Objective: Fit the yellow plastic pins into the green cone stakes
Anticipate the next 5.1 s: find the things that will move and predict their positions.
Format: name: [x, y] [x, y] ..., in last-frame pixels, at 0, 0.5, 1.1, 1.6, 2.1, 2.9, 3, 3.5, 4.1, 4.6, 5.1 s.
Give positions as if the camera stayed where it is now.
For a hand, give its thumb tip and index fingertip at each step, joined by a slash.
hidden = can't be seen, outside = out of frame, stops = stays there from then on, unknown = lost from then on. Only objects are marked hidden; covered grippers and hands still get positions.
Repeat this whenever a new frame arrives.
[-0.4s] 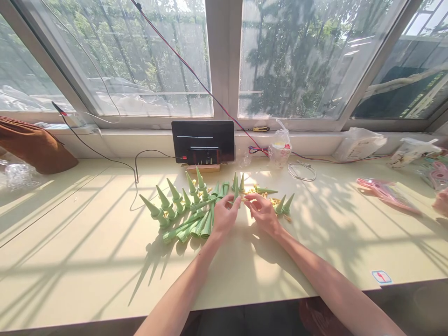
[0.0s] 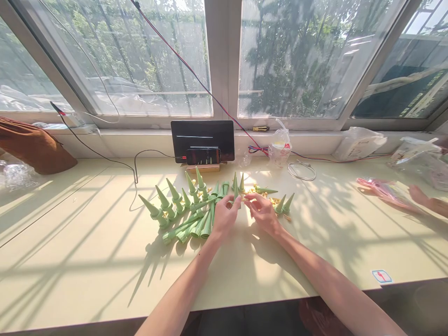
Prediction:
right hand: [246, 202]/[244, 200] [246, 201]/[245, 200] [247, 199]/[247, 206] [248, 198]/[248, 210] [244, 202]/[251, 213] [246, 201]/[246, 208] [246, 200]/[247, 210] [248, 198]/[249, 211] [245, 202]/[245, 203] [247, 199]/[249, 211] [244, 203]/[244, 202]

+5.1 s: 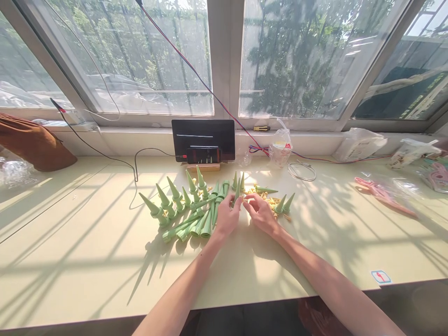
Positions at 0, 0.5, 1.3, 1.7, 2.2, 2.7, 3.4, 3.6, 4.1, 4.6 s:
right hand: [245, 202]/[245, 202] [246, 200]/[247, 210] [245, 201]/[244, 203] [246, 200]/[247, 209] [248, 198]/[250, 212] [245, 202]/[245, 201] [244, 202]/[245, 205] [245, 202]/[246, 206] [247, 201]/[248, 210] [247, 200]/[249, 211]

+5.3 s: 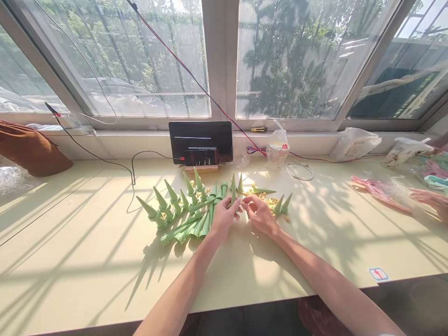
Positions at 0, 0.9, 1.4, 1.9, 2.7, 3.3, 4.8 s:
green cone stake: [234, 194] [233, 195] [234, 196] [234, 196] [235, 196] [235, 195] [248, 204]
right hand: [243, 204]/[243, 206] [243, 205]/[244, 208] [242, 205]/[243, 208] [243, 205]/[244, 208] [243, 205]/[243, 208] [243, 205]/[243, 209] [256, 197]/[255, 201]

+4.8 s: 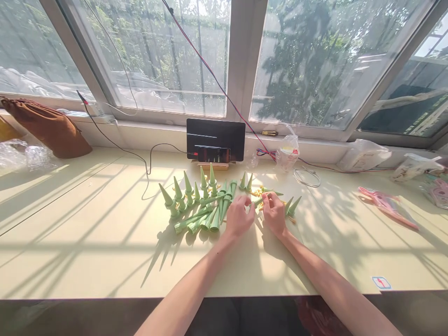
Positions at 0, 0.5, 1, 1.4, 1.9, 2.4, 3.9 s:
green cone stake: [257, 202] [252, 179] [245, 170] [243, 174] stops
green cone stake: hidden [239, 199] [239, 199] [239, 199] [239, 199] [239, 199] [255, 193]
left hand: [253, 205]/[253, 207] [260, 220]/[262, 227] [260, 221]/[262, 227] [260, 221]/[262, 228] [260, 222]/[262, 229] [260, 222]/[262, 229] [253, 207]/[254, 208]
right hand: [265, 195]/[263, 200] [261, 171]/[259, 175] [247, 159]/[249, 167] [245, 163]/[247, 170] [245, 167]/[247, 173] [243, 170]/[245, 174] [260, 186]/[259, 192]

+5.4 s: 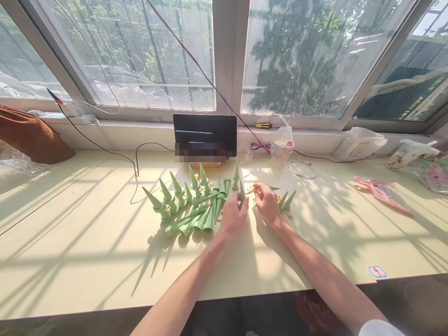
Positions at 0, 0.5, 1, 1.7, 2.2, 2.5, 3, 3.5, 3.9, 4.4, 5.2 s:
green cone stake: [242, 191] [243, 191] [241, 193] [240, 193] [239, 192] [239, 191] [236, 187] stops
left hand: [249, 198]/[244, 204] [249, 198]/[245, 204] [247, 195]/[244, 201] [243, 194]/[245, 198] [243, 194]/[245, 198] [242, 192]/[244, 197] stops
right hand: [256, 191]/[252, 187] [253, 195]/[248, 187] [251, 198]/[247, 192] [249, 199]/[246, 197] [250, 197]/[246, 194] [252, 194]/[247, 193] [249, 198]/[245, 196] [248, 199]/[245, 196] [249, 199]/[246, 197] [253, 194]/[248, 195] [249, 194]/[245, 198]

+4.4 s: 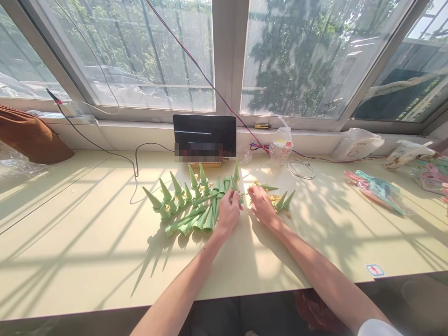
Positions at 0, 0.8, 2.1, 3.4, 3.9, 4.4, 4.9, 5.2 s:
right hand: [252, 194]/[247, 195] [248, 194]/[244, 198] [248, 195]/[246, 202] [247, 195]/[244, 195] [248, 195]/[246, 198] [248, 194]/[249, 200] [246, 194]/[247, 201] [247, 195]/[254, 205]

